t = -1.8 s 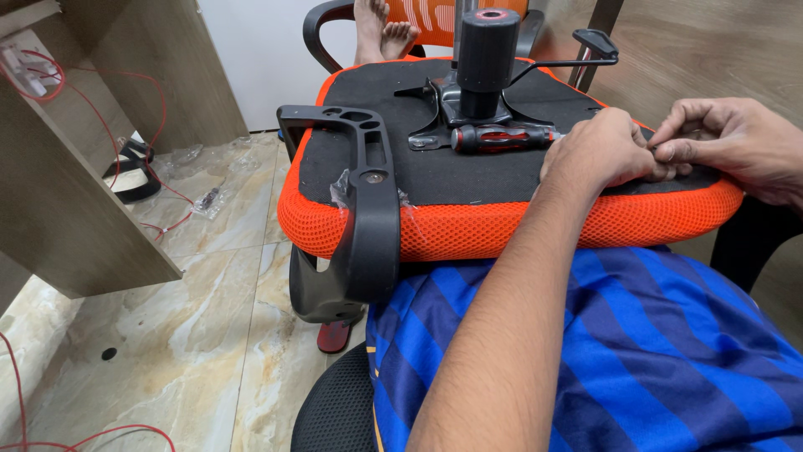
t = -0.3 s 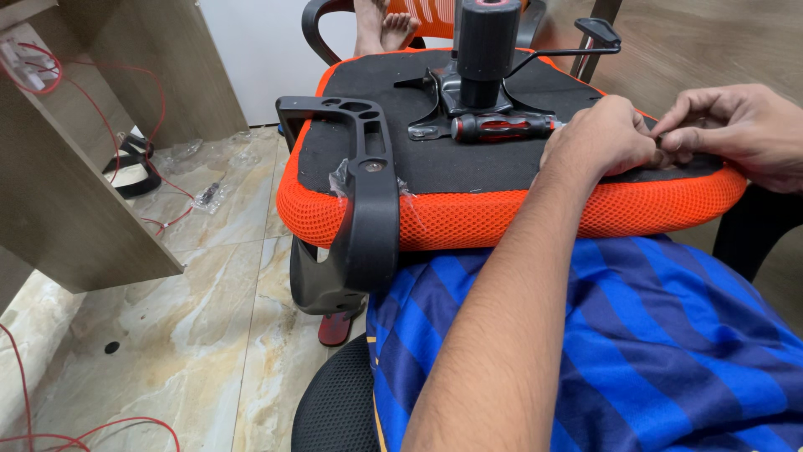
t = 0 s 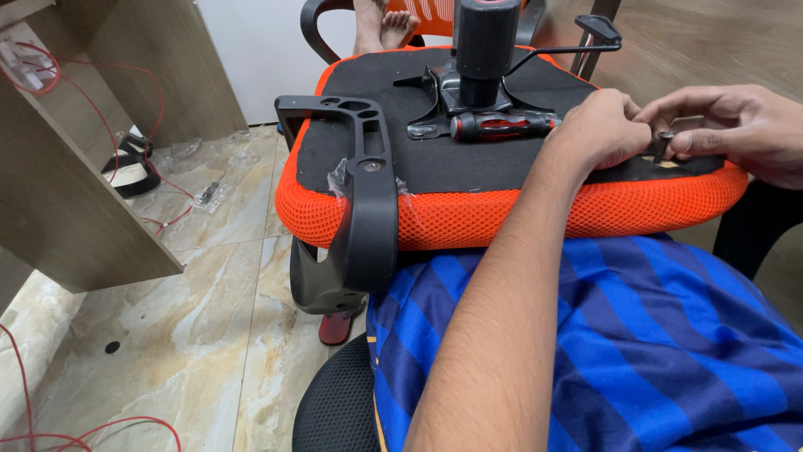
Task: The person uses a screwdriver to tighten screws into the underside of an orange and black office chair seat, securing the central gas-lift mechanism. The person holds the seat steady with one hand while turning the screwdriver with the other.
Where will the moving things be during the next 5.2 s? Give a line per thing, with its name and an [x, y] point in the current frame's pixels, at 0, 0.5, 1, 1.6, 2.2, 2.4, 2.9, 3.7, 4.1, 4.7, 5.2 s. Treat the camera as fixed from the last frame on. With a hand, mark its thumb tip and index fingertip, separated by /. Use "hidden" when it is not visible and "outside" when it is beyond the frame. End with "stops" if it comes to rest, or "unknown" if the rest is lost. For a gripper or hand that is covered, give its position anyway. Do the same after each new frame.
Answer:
red and black screwdriver: [512, 126] [512, 126] [512, 126] [512, 126] [503, 105] [639, 25] [710, 5] [722, 8] [715, 5] [758, 9] [732, 6]
left hand: [651, 133]/[641, 124] [635, 130]/[637, 116] [623, 123]/[629, 110] [601, 100]/[609, 88] [606, 82]/[613, 71] [615, 86]/[615, 73] [648, 132]/[643, 124] [692, 136]/[649, 128] [677, 130]/[667, 113] [643, 100]/[641, 108] [639, 102]/[641, 102]
right hand: [679, 144]/[659, 130] [676, 139]/[658, 131] [665, 140]/[664, 132] [663, 111]/[648, 105] [599, 116]/[591, 117] [643, 54]/[632, 59] [712, 41]/[697, 36] [711, 54]/[703, 71] [705, 59]/[696, 66] [723, 62]/[737, 66] [715, 50]/[713, 73]

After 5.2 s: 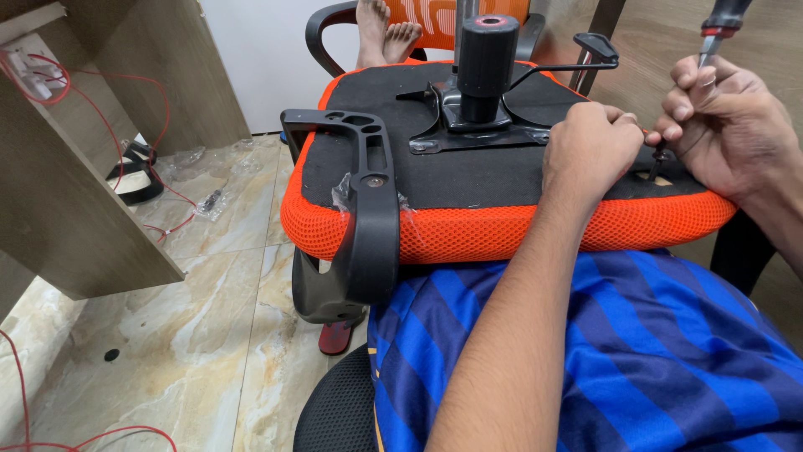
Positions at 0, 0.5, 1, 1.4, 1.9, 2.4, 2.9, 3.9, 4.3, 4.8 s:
red and black screwdriver: [715, 36] [723, 34] [726, 36] [713, 44] [719, 45] [703, 46] [718, 44] [724, 39] [734, 37] [727, 39]
left hand: [631, 121]/[632, 122] [634, 119]/[633, 128] [635, 119]/[634, 127] [658, 127]/[648, 121] [682, 142]/[667, 132] [676, 134]/[674, 127] [677, 139]/[662, 111] [685, 143]/[675, 120] [687, 142]/[680, 116] [685, 140]/[681, 113]
right hand: [702, 74]/[701, 95] [698, 79]/[703, 96] [702, 79]/[704, 97] [705, 83]/[696, 105] [695, 81]/[696, 99] [708, 79]/[684, 80] [711, 76]/[696, 90] [708, 68]/[687, 76] [751, 56]/[703, 69] [749, 60]/[706, 67]

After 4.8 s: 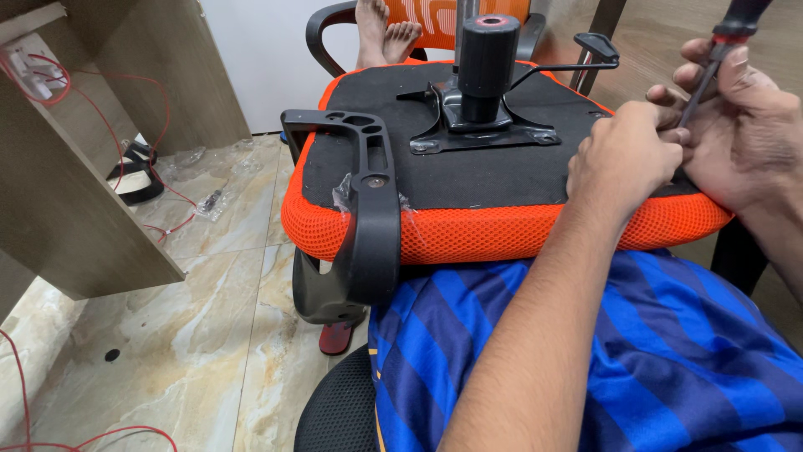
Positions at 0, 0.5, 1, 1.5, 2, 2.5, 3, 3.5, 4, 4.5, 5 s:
left hand: [687, 141]/[683, 114] [691, 141]/[677, 120] [687, 145]/[676, 117] [692, 142]/[672, 123] [694, 143]/[673, 127] [679, 149]/[668, 127] [674, 155]/[669, 124] [671, 152]/[660, 130] [678, 149]/[670, 128] stops
right hand: [751, 61]/[707, 69] [754, 56]/[710, 62] [746, 61]/[709, 72] [729, 70]/[721, 83] [738, 64]/[721, 77] [721, 74]/[700, 83] [713, 76]/[694, 83] [710, 76]/[683, 82] [712, 65]/[709, 72] [722, 70]/[704, 81] [725, 65]/[707, 77]

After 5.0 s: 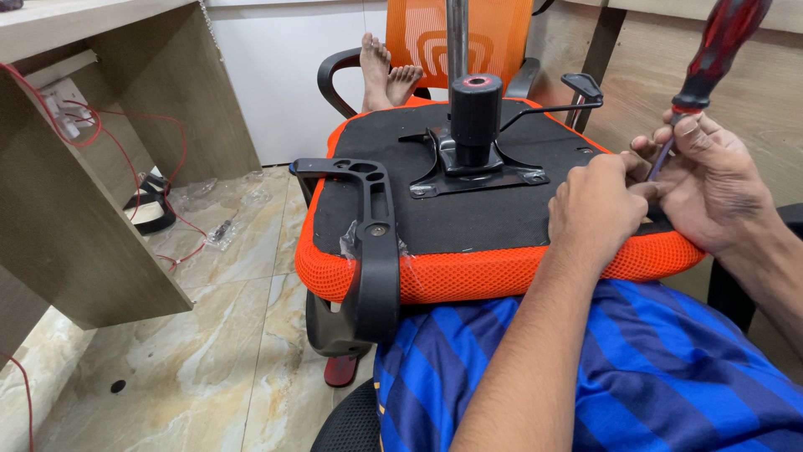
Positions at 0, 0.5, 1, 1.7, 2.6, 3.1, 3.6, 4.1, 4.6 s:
red and black screwdriver: [698, 92] [695, 89] [709, 92] [705, 95] [699, 95] [687, 93] [703, 98] [709, 97] [708, 104]
left hand: [656, 193]/[647, 174] [655, 194]/[645, 175] [657, 200]/[650, 178] [661, 194]/[648, 175] [652, 198]/[648, 176] [656, 193]/[648, 177] [658, 197]/[650, 176] [650, 203]/[654, 179] [641, 202]/[635, 190]
right hand: [691, 119]/[677, 128] [687, 121]/[674, 123] [695, 118]/[678, 131] [696, 123]/[684, 132] [685, 123]/[667, 138] [682, 125]/[680, 133] [684, 125]/[669, 135] [732, 110]/[689, 117] [734, 101]/[665, 110]

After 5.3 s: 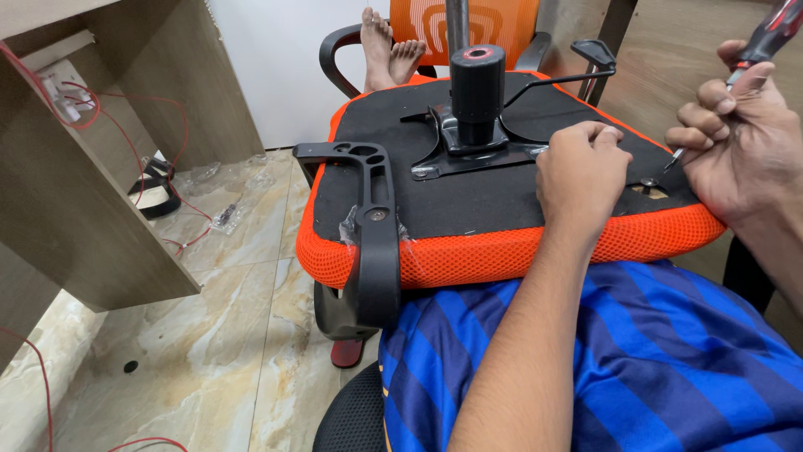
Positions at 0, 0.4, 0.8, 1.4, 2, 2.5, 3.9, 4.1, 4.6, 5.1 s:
red and black screwdriver: [750, 60] [730, 60] [729, 61] [733, 56] [722, 58] [731, 52] [732, 49] [732, 50] [725, 52] [708, 61]
left hand: [616, 129]/[619, 136] [619, 136]/[618, 137] [638, 147]/[632, 142] [631, 164]/[630, 144] [644, 167]/[644, 147] [648, 179]/[650, 156] [665, 170]/[654, 150] [658, 172]/[648, 149] [676, 169]/[649, 156] [672, 163]/[661, 142]
right hand: [765, 76]/[733, 77] [740, 78]/[709, 77] [731, 72]/[705, 75] [736, 72]/[714, 70] [725, 75]/[702, 72] [731, 67]/[710, 66] [729, 74]/[717, 70] [728, 78]/[716, 68] [722, 78]/[713, 74] [739, 72]/[689, 79]

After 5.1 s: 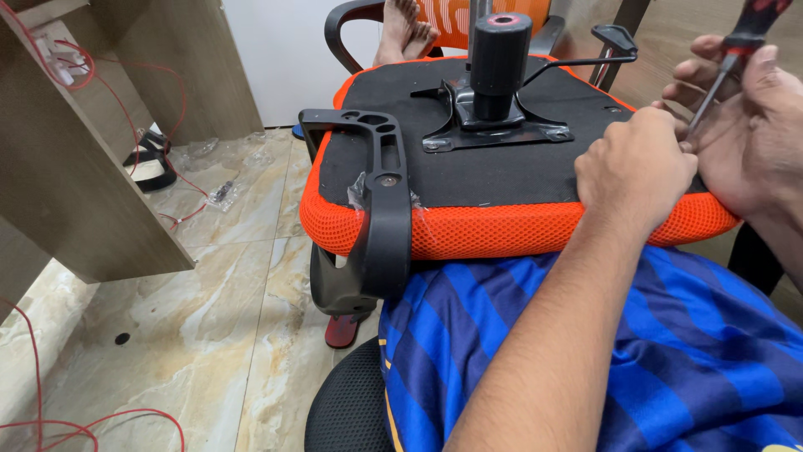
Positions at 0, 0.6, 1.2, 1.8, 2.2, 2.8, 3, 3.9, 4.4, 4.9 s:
right hand: [772, 59]/[718, 65] [781, 59]/[727, 58] [751, 56]/[709, 69] [740, 59]/[711, 69] [756, 58]/[702, 67] [762, 62]/[714, 74] [753, 60]/[725, 74] [783, 56]/[738, 52] [796, 56]/[749, 70] [784, 58]/[738, 73]

